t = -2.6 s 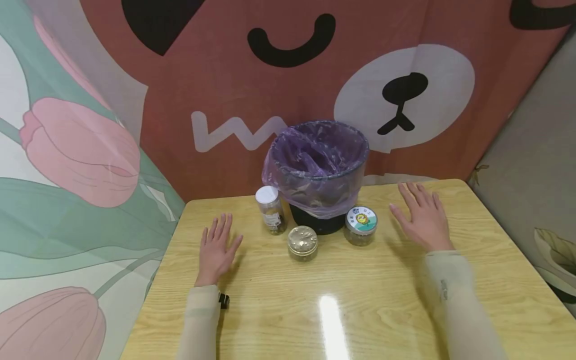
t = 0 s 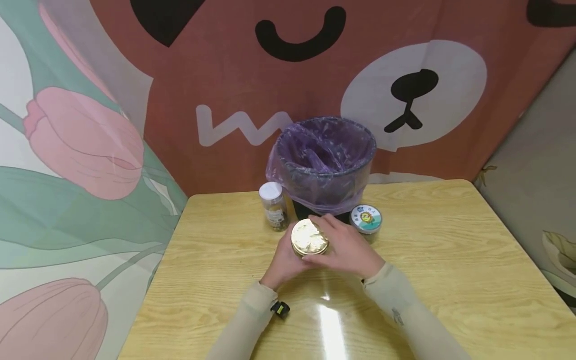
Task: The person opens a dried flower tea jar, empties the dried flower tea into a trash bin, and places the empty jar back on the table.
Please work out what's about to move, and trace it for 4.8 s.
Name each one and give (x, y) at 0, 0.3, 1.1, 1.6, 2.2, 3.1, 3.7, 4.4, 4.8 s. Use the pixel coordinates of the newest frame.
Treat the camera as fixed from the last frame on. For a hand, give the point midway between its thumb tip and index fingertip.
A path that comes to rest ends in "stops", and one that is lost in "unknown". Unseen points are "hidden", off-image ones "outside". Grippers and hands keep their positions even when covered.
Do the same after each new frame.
clear wide jar of dried flower tea: (310, 247) (312, 247) (313, 249) (314, 248) (317, 250) (320, 253) stops
gold metal jar lid: (310, 237) (312, 235) (313, 238) (314, 238) (318, 240) (321, 243) stops
left hand: (316, 241) (319, 241) (322, 243) (323, 246) (325, 246) (328, 249) stops
right hand: (310, 238) (309, 236) (305, 239) (305, 241) (309, 243) (316, 246) (331, 239) (316, 245) (325, 243)

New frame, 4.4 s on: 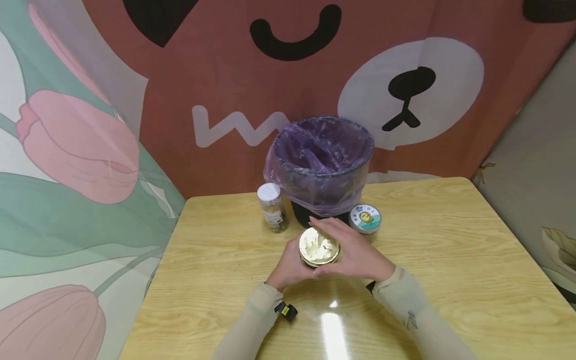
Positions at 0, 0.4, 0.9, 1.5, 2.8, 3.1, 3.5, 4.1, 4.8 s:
right hand: (315, 246) (324, 244) (332, 240) (314, 248) (320, 247) (313, 249) (320, 249) (332, 244) (320, 251)

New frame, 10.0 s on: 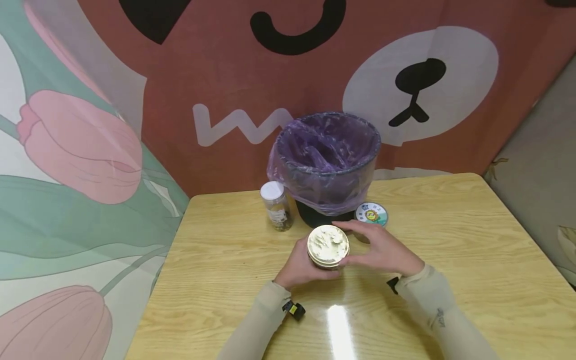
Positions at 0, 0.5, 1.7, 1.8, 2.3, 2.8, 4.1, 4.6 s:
gold metal jar lid: (328, 244) (328, 244) (330, 242) (331, 241) (337, 234) (344, 233) (367, 226) (372, 228)
right hand: (340, 244) (333, 243) (327, 242) (329, 240) (337, 232) (346, 231) (365, 227) (371, 228)

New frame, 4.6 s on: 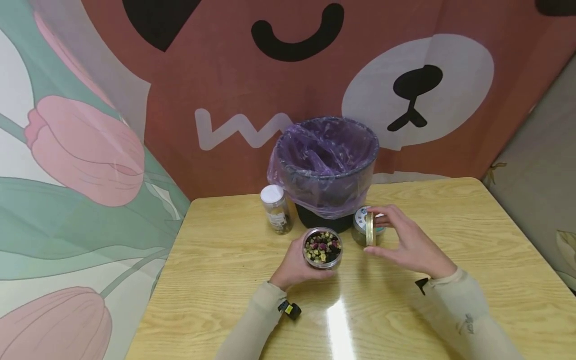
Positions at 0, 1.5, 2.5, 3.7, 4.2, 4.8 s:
clear wide jar of dried flower tea: (322, 249) (322, 249) (323, 249) (324, 248) (321, 248) (305, 236)
gold metal jar lid: (371, 231) (375, 250) (383, 259) (381, 265) stops
left hand: (334, 253) (334, 253) (335, 252) (337, 252) (333, 251) (314, 237)
right hand: (369, 230) (377, 251) (387, 258) (388, 268) (393, 239) (373, 169)

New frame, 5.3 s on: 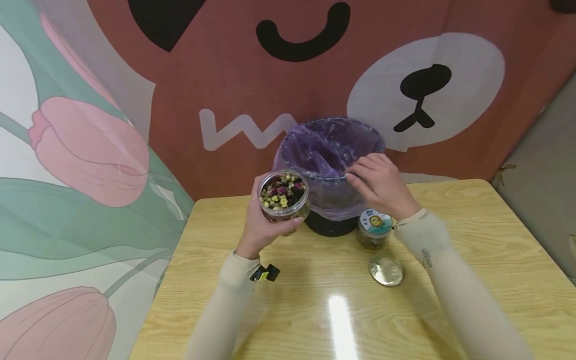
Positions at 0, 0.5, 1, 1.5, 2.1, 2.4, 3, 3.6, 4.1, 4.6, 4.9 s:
clear wide jar of dried flower tea: (284, 198) (284, 154) (297, 139) (304, 146) stops
left hand: (294, 195) (287, 150) (300, 135) (308, 141) (314, 144) stops

